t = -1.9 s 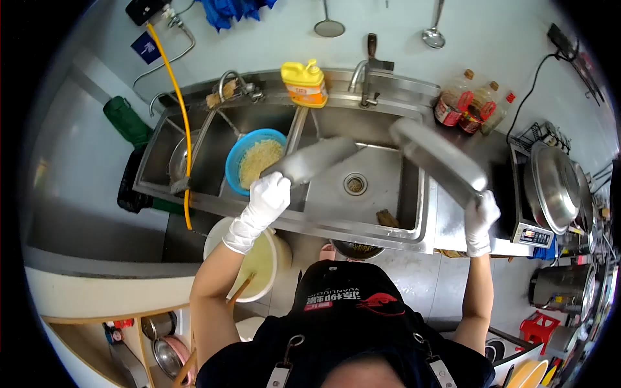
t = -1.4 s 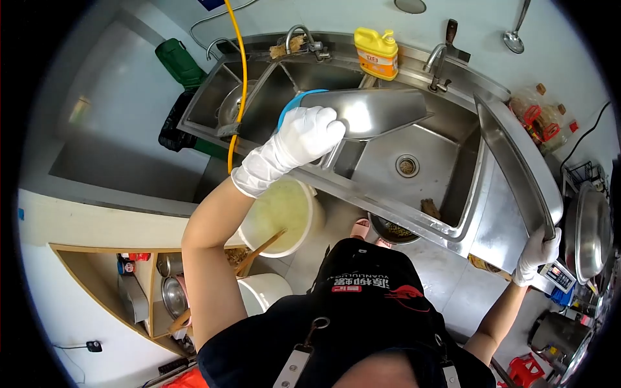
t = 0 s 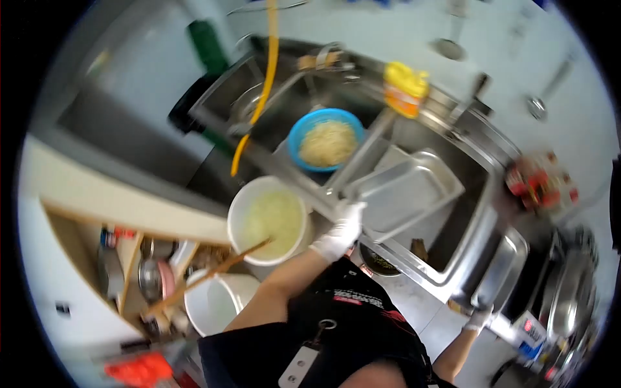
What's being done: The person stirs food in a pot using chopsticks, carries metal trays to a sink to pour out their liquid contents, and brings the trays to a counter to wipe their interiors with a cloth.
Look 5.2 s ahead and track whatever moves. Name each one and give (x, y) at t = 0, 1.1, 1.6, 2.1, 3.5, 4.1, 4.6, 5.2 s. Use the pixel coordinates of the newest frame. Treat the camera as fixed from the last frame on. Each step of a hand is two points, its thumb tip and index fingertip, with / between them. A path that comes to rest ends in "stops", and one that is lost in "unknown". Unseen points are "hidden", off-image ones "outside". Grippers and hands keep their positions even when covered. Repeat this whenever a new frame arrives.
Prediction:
rectangular steel tray: (403, 194) (398, 182) (402, 185) (402, 190) hidden (426, 142) (392, 166) outside
rectangular steel tray: (501, 271) (503, 269) (503, 269) (503, 269) hidden (472, 244) (438, 307) outside
left hand: (360, 203)/(357, 201) (331, 113)/(328, 121) outside outside unknown
right hand: (491, 304)/(485, 296) (403, 208)/(401, 200) (404, 212)/(401, 211) (404, 215)/(401, 211) unknown

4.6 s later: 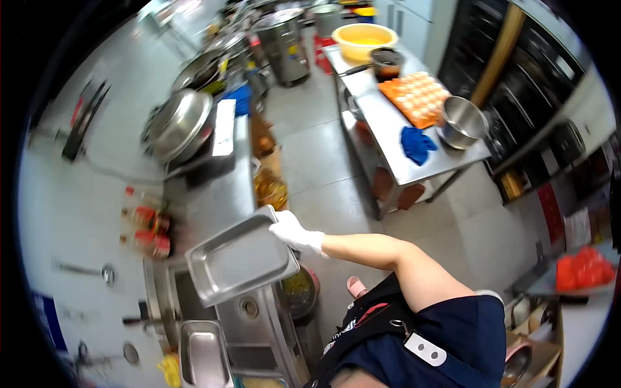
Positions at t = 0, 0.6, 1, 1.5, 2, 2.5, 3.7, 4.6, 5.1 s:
rectangular steel tray: (205, 356) (408, 89) (491, 70) (511, 59) (476, 30) outside outside outside outside
rectangular steel tray: (242, 256) (518, 136) (543, 140) (533, 113) (482, 60) (430, 25) outside outside outside
left hand: (206, 375)/(200, 373) (399, 160)/(392, 156) (476, 93)/(474, 93) (489, 82)/(485, 80) (464, 52)/(460, 51) (406, 10)/(402, 10) outside outside outside
right hand: (275, 230)/(269, 227) (541, 175)/(538, 168) (556, 173)/(555, 169) (548, 136)/(545, 134) (499, 73)/(497, 70) (448, 30)/(445, 29) outside outside outside

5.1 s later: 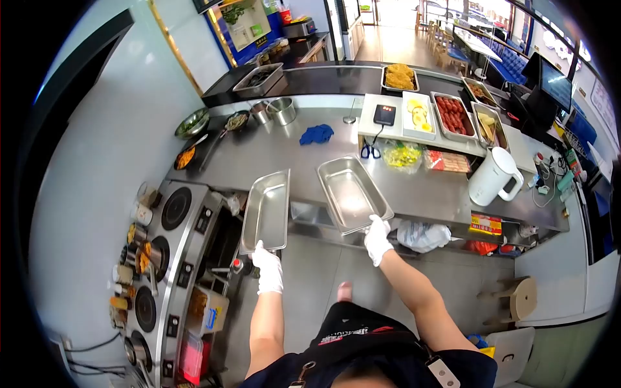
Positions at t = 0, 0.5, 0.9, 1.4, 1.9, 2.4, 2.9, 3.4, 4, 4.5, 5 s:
rectangular steel tray: (267, 210) (287, 167) stops
rectangular steel tray: (353, 194) (338, 154) stops
white paper wiping cloth: hidden hidden hidden hidden hidden (535, 167) (545, 159) (539, 143) (375, 200) (275, 144) (263, 161)
left hand: (258, 241)/(258, 239) (282, 206)/(280, 196) (374, 199)/(368, 200) (374, 249)/(378, 252) (391, 282)/(392, 284) (404, 252)/(403, 259) (418, 256)/(418, 263) (427, 193)/(424, 196) (367, 203)/(370, 198) (279, 196)/(278, 198) (278, 193)/(275, 193)
right hand: (372, 215)/(376, 216) (382, 190)/(381, 194) (537, 200)/(535, 198) (533, 166)/(534, 167) (532, 173)/(532, 173) (542, 166)/(543, 168) (551, 160)/(550, 159) (548, 134)/(544, 130) (383, 194)/(380, 191) (281, 144)/(276, 142) (264, 162)/(263, 162)

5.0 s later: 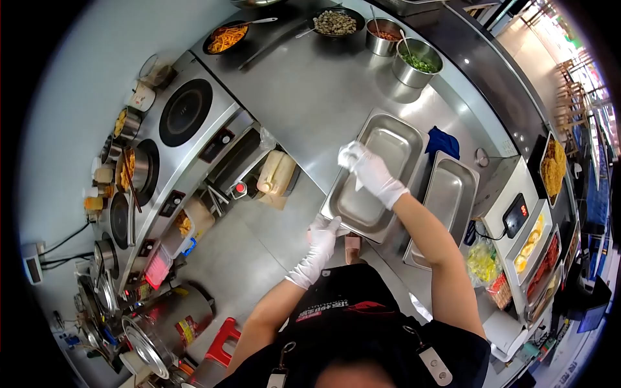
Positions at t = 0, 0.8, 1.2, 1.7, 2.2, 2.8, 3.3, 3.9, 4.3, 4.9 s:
white paper wiping cloth: (348, 158) (343, 185) (347, 192) (375, 144) (362, 193) (373, 160) (351, 169) (341, 175) (338, 209) (322, 187)
left hand: (339, 219)/(335, 211) (335, 212)/(332, 203) (332, 207)/(331, 197) (332, 206)/(330, 198) (333, 202)/(328, 198) (331, 202)/(329, 196) (332, 202)/(330, 195) (322, 191)/(324, 182) (306, 179)/(311, 181) (311, 182)/(312, 184)
right hand: (349, 162)/(347, 157) (338, 190)/(337, 181) (348, 203)/(349, 206) (374, 149)/(373, 143) (367, 191)/(371, 183) (376, 162)/(377, 159) (348, 171)/(347, 168) (338, 182)/(343, 185) (336, 211)/(337, 210) (325, 192)/(321, 191)

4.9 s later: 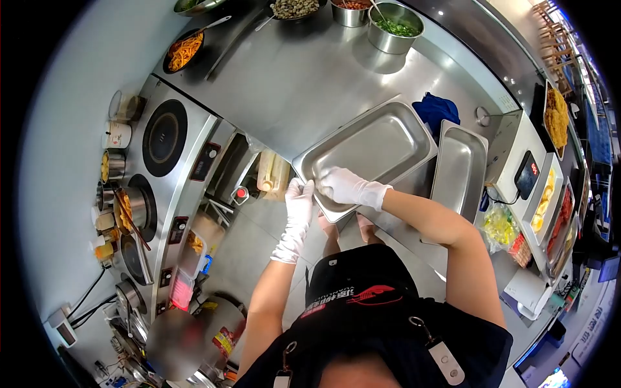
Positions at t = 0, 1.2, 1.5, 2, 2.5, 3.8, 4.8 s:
rectangular steel tray: (367, 157) (358, 162) (356, 157) (353, 155) (354, 154) (352, 151) (334, 148)
white paper wiping cloth: (321, 184) (317, 168) (329, 175) (383, 161) (380, 134) (320, 194) (400, 131)
left hand: (309, 182)/(310, 184) (298, 181)/(295, 184) (299, 180)/(295, 184) (296, 178)/(290, 184) (299, 180)/(298, 184) (298, 178)/(294, 178) (282, 174)/(280, 179)
right hand: (326, 189)/(322, 188) (329, 181)/(321, 178) (333, 186)/(324, 180) (391, 174)/(378, 161) (379, 143)/(375, 140) (333, 212)/(323, 200) (394, 147)/(388, 140)

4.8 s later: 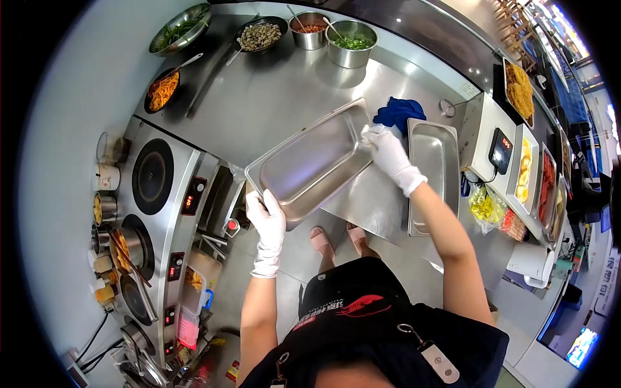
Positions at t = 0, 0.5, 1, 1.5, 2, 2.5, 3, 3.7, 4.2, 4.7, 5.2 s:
rectangular steel tray: (310, 162) (314, 156) (308, 149) (309, 144) stops
rectangular steel tray: (434, 178) (434, 178) (434, 178) (433, 179) (422, 179) (423, 181) (421, 182) (417, 178) stops
white paper wiping cloth: (369, 136) (335, 180) (325, 222) (448, 141) (442, 129) (415, 123) (435, 121) (404, 179) (400, 169) (429, 141) (383, 192)
left hand: (267, 192)/(266, 196) (268, 190)/(269, 193) (263, 186)/(268, 192) (409, 230)/(402, 227) (402, 226)/(400, 221) (399, 226)/(398, 222) (384, 213)/(385, 209) (378, 207)/(376, 198) (377, 209)/(373, 196) (370, 207)/(366, 196) (374, 206)/(372, 195)
right hand: (366, 151)/(359, 146) (337, 192)/(333, 185) (331, 227)/(325, 219) (452, 149)/(450, 140) (444, 133)/(444, 129) (422, 130)/(423, 122) (437, 129)/(434, 123) (403, 192)/(402, 181) (400, 181)/(398, 175) (431, 137)/(428, 139) (386, 190)/(384, 188)

